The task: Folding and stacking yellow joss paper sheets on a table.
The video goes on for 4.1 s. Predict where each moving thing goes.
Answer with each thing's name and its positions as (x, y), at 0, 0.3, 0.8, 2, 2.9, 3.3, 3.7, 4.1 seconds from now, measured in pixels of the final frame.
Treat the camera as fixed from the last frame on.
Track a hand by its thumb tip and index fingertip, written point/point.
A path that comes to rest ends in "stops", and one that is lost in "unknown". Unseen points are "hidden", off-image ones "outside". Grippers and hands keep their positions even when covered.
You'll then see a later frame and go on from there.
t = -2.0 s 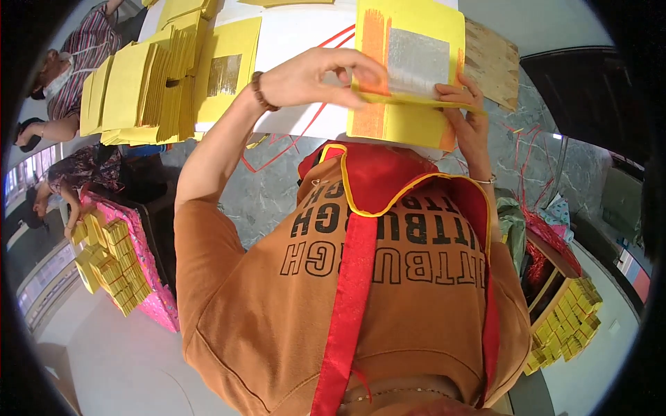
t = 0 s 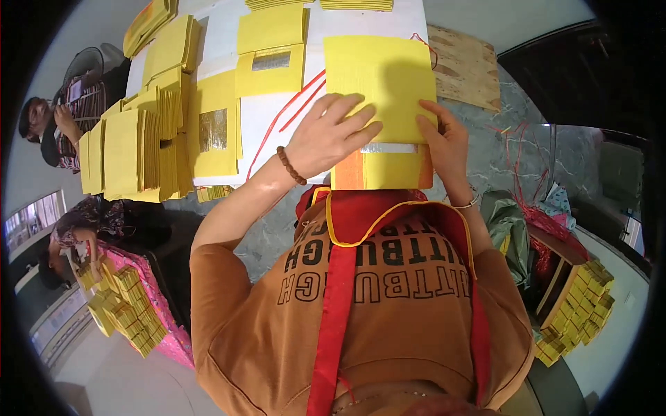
yellow joss paper sheets with silver foil: (379, 92) (378, 93) (380, 90) (379, 83) (374, 59) outside (274, 26) (277, 30)
yellow joss paper sheets with silver foil: (271, 60) (271, 60) (271, 60) (273, 60) (271, 34) (273, 32) (277, 47) (278, 51)
left hand: (350, 129)/(376, 116) (349, 136)/(377, 123) (358, 146)/(375, 128) (255, 89)/(261, 87) (286, 50)/(284, 37) (266, 38)/(274, 34) (251, 36)/(258, 37) (254, 45)/(251, 44)
right hand: (418, 119)/(420, 105) (403, 130)/(427, 95) (425, 129)/(432, 103) (412, 140)/(400, 121) (434, 87)/(420, 69) outside (301, 37)/(286, 33) (296, 36)/(303, 10)

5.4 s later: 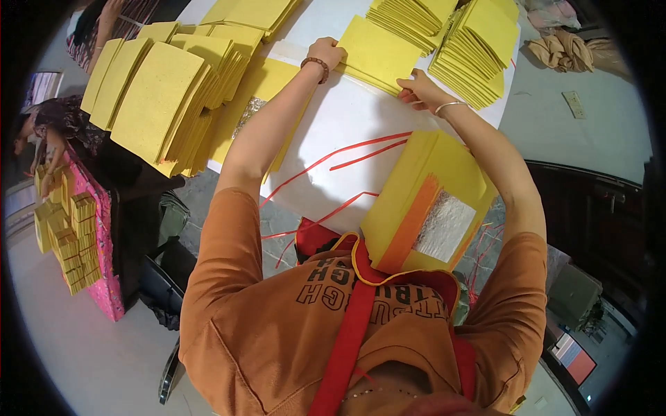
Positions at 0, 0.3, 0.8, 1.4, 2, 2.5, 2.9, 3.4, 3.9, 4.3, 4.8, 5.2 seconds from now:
yellow joss paper sheets with silver foil: (379, 52) (376, 55) (378, 58) (377, 56) (383, 56) (378, 60) (368, 60) stops
left hand: (345, 53)/(340, 51) (343, 58)/(336, 55) (349, 67)/(348, 51) (348, 73)/(350, 61) (376, 82)/(381, 59) (376, 76)/(384, 55) (393, 123)/(396, 111) (402, 166)/(405, 145) (382, 268)/(409, 255) (388, 264)/(414, 254) (396, 251)/(393, 247) (400, 249)/(397, 245)
right hand: (396, 81)/(409, 71) (392, 81)/(402, 72) (393, 79)/(402, 77) (389, 107)/(371, 90) (387, 103)/(378, 78) (491, 128)/(486, 106) (475, 206)/(488, 184) (480, 225)/(495, 203) (458, 243)/(451, 213) (480, 239)/(456, 209) (490, 237)/(460, 202) (489, 235)/(462, 204)

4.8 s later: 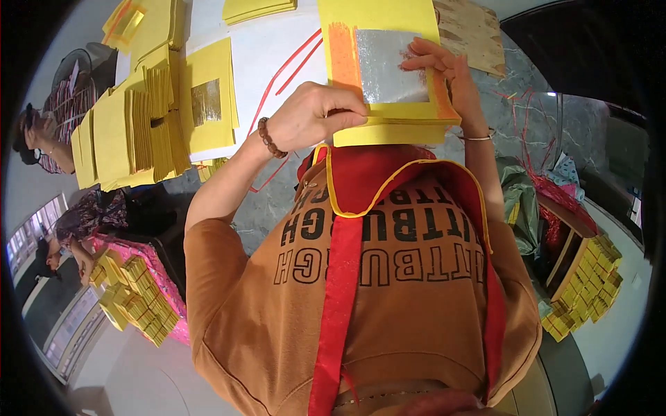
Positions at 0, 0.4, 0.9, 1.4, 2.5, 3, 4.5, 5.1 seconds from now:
yellow joss paper sheets with silver foil: (387, 62) (387, 63) (387, 60) (389, 57) (382, 53) (380, 48) (385, 40) outside
left hand: (358, 122)/(356, 120) (358, 115)/(358, 115) (357, 107)/(356, 111) (334, 120)/(364, 87) (338, 76)/(342, 65) (338, 76)/(313, 38) (392, 113)/(407, 74) outside
right hand: (462, 53)/(410, 43) (460, 52)/(414, 43) (465, 56)/(415, 47) (419, 102)/(410, 87) (426, 91)/(432, 62) (423, 82)/(424, 64) (406, 99)/(410, 63) (473, 69)/(470, 47)

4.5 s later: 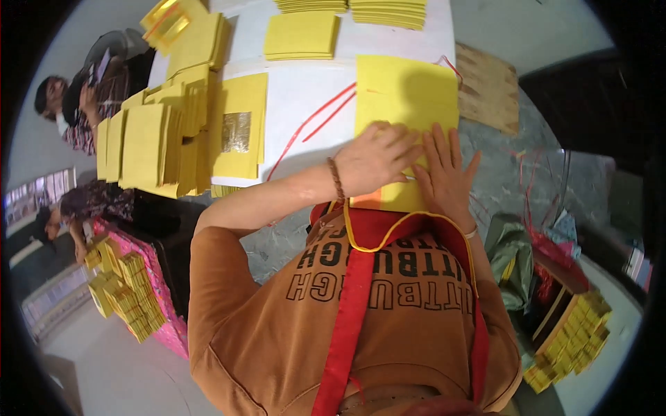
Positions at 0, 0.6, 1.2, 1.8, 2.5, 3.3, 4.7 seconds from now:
yellow joss paper sheets with silver foil: (407, 112) (367, 35) (304, 36) (307, 35) (297, 53) stops
left hand: (403, 180)/(421, 146) (346, 51)/(360, 28) (297, 48)/(313, 30) (300, 58)/(319, 32) (348, 116)/(357, 82) (364, 169)/(352, 122) (384, 208)/(395, 172)
right hand: (417, 167)/(426, 134) (480, 146)/(482, 123) (429, 153)/(429, 134) (431, 152)/(430, 133) (429, 146)/(429, 127) (469, 151)/(452, 118) (459, 154)/(438, 124)

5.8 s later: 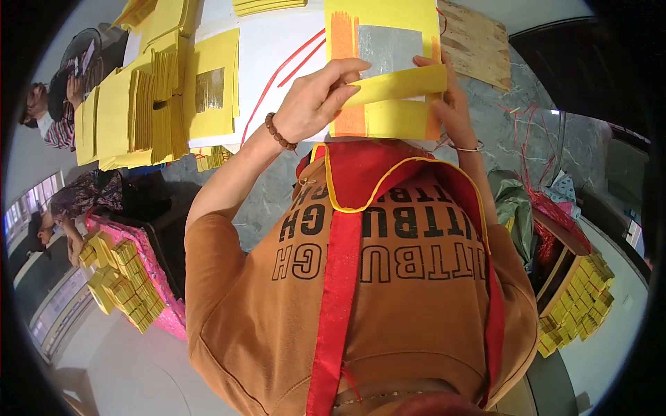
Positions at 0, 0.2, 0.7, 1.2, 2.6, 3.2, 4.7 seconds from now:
yellow joss paper sheets with silver foil: (387, 54) (387, 53) (387, 56) (388, 49) (393, 35) (392, 47) (392, 46)
left hand: (353, 88)/(363, 79) (359, 99)/(374, 88) (355, 135)/(386, 104) (357, 92)/(363, 85) (344, 57)/(353, 49) (350, 94)/(356, 59) (350, 92)/(360, 78)
right hand: (432, 88)/(416, 72) (416, 94)/(415, 72) (421, 91)/(417, 76) (420, 95)/(421, 69) (428, 72)/(426, 58) (435, 82)/(430, 63) (422, 105)/(426, 64)

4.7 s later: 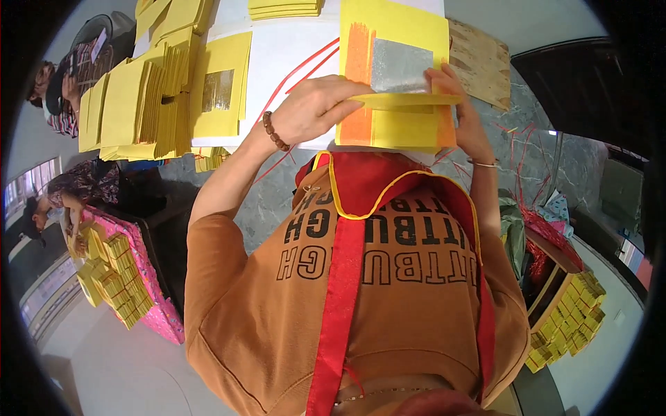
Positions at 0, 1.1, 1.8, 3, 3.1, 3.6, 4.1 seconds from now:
yellow joss paper sheets with silver foil: (400, 62) (392, 89) (390, 66) (386, 66) (387, 65) (393, 59) outside
left hand: (357, 104)/(368, 91) (339, 131)/(347, 118) (346, 81)/(345, 84) (385, 142)/(403, 98) (384, 135)/(402, 97) (390, 100)/(405, 75) outside
right hand: (424, 120)/(431, 82) (431, 139)/(427, 128) (429, 107)/(435, 88) (419, 112)/(426, 89) (422, 112)/(425, 91) (453, 106)/(440, 88) (460, 104)/(448, 91)

